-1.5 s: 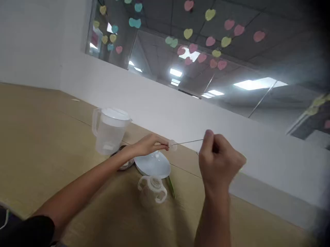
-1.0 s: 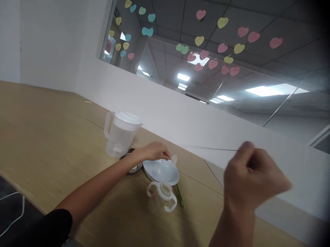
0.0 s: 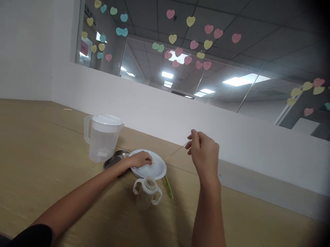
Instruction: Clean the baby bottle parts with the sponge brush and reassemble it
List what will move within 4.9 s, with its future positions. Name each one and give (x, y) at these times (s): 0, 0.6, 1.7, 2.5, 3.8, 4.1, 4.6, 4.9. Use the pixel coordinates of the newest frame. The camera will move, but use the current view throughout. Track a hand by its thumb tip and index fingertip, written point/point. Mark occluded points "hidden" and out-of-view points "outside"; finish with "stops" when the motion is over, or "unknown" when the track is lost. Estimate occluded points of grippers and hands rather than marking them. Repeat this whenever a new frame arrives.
thin wire straw brush: (181, 148) (169, 145) (177, 144) (178, 145) (182, 143) (178, 143) (178, 141) (178, 139)
clear bottle straw with round disc: (154, 163) (160, 144) (159, 148) (158, 147) (158, 146) stops
left hand: (150, 163)/(152, 166) (159, 147)/(161, 150) (157, 148)/(156, 154) (157, 148)/(157, 153) (157, 149)/(160, 151) stops
right hand: (192, 130)/(187, 142) (181, 130)/(177, 138) (210, 135)/(193, 144) (213, 135)/(195, 146) (230, 137)/(206, 146) (214, 134)/(196, 144) (211, 131)/(195, 142) (191, 127)/(179, 139)

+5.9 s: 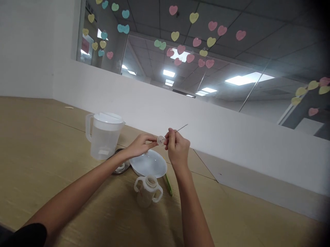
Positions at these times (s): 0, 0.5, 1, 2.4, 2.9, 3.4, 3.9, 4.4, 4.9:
thin wire straw brush: (176, 131) (168, 143) (169, 142) (179, 139) (184, 140) (190, 139) (167, 151) (161, 162) (158, 163)
clear bottle straw with round disc: (160, 141) (159, 146) (160, 144) (166, 142) (164, 144) (161, 146) (150, 161) (154, 163) (160, 143)
left hand: (160, 143)/(165, 142) (160, 148)/(162, 151) (162, 145)/(166, 145) (163, 146)/(164, 147) (161, 148)/(162, 148) (157, 147)/(159, 146) (146, 161)/(149, 163) (153, 162)/(152, 165) (160, 147)/(162, 149)
right hand: (170, 129)/(165, 140) (177, 128)/(169, 140) (180, 131)/(173, 144) (192, 128)/(192, 147) (204, 127)/(199, 147) (219, 128)/(212, 148) (178, 137)/(179, 148) (167, 155)/(166, 160) (167, 158)/(169, 164)

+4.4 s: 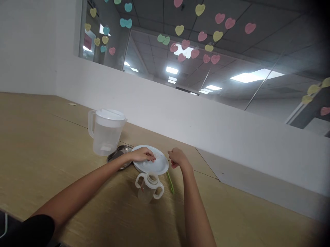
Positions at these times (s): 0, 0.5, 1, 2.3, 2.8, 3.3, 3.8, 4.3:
thin wire straw brush: (163, 159) (159, 161) hidden hidden (147, 161) stops
clear bottle straw with round disc: (155, 160) (162, 141) hidden (165, 151) (154, 177) stops
left hand: (154, 159)/(154, 163) (162, 145)/(164, 147) (166, 158)/(169, 158) (155, 181)/(161, 178) (131, 162)/(140, 150) (127, 164)/(132, 156) unknown
right hand: (169, 153)/(168, 158) (169, 155)/(170, 162) (161, 142)/(166, 154) (159, 149)/(165, 153) (151, 176)/(156, 170) (150, 178)/(154, 166) (147, 181)/(152, 167) (148, 176)/(154, 162)

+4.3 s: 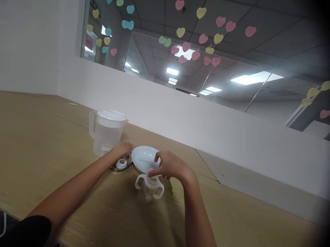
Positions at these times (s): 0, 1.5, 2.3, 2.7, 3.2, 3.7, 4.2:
white bottle collar with nipple: (122, 163) (123, 153) (166, 142) (167, 142) (172, 156) (161, 174) (156, 178)
left hand: (127, 160)/(131, 152) (127, 147)/(129, 145) (161, 134)/(160, 138) (165, 138)/(160, 141) (155, 152)/(157, 141) (153, 183)/(155, 165) (150, 186)/(151, 166)
right hand: (149, 177)/(155, 163) (156, 162)/(160, 158) (159, 142)/(161, 125) (160, 143)/(159, 129) (162, 156)/(164, 152) (153, 172)/(158, 165) (149, 177)/(154, 169)

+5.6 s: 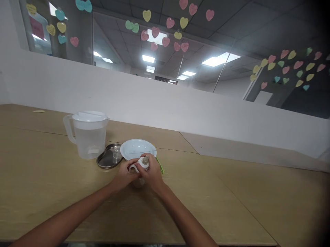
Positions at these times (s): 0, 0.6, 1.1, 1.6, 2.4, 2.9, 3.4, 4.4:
right hand: (138, 164)/(141, 157) (140, 166)/(141, 159) (142, 168)/(143, 158) (139, 164)/(141, 155) (140, 166)/(144, 156) (138, 167)/(141, 161) (144, 166)/(144, 161) (141, 177)/(139, 173)

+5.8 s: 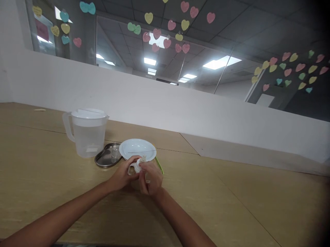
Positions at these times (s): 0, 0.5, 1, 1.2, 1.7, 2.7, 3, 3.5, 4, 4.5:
clear plastic bottle cap: (115, 153) (115, 153) (115, 153) (115, 153) (115, 153) (115, 153) (115, 152) (114, 144) (143, 154) (143, 159)
left hand: (141, 173)/(142, 159) (142, 173)/(136, 153) (141, 172)/(138, 158) (141, 171)/(138, 163) (134, 174)/(137, 156) unknown
right hand: (142, 173)/(140, 167) (142, 165)/(147, 156) (142, 166)/(145, 156) (141, 166)/(146, 157) (139, 167)/(145, 157) (138, 166)/(142, 158) (138, 166)/(141, 159) (138, 166)/(142, 158) (140, 164)/(146, 157) (141, 165)/(147, 153)

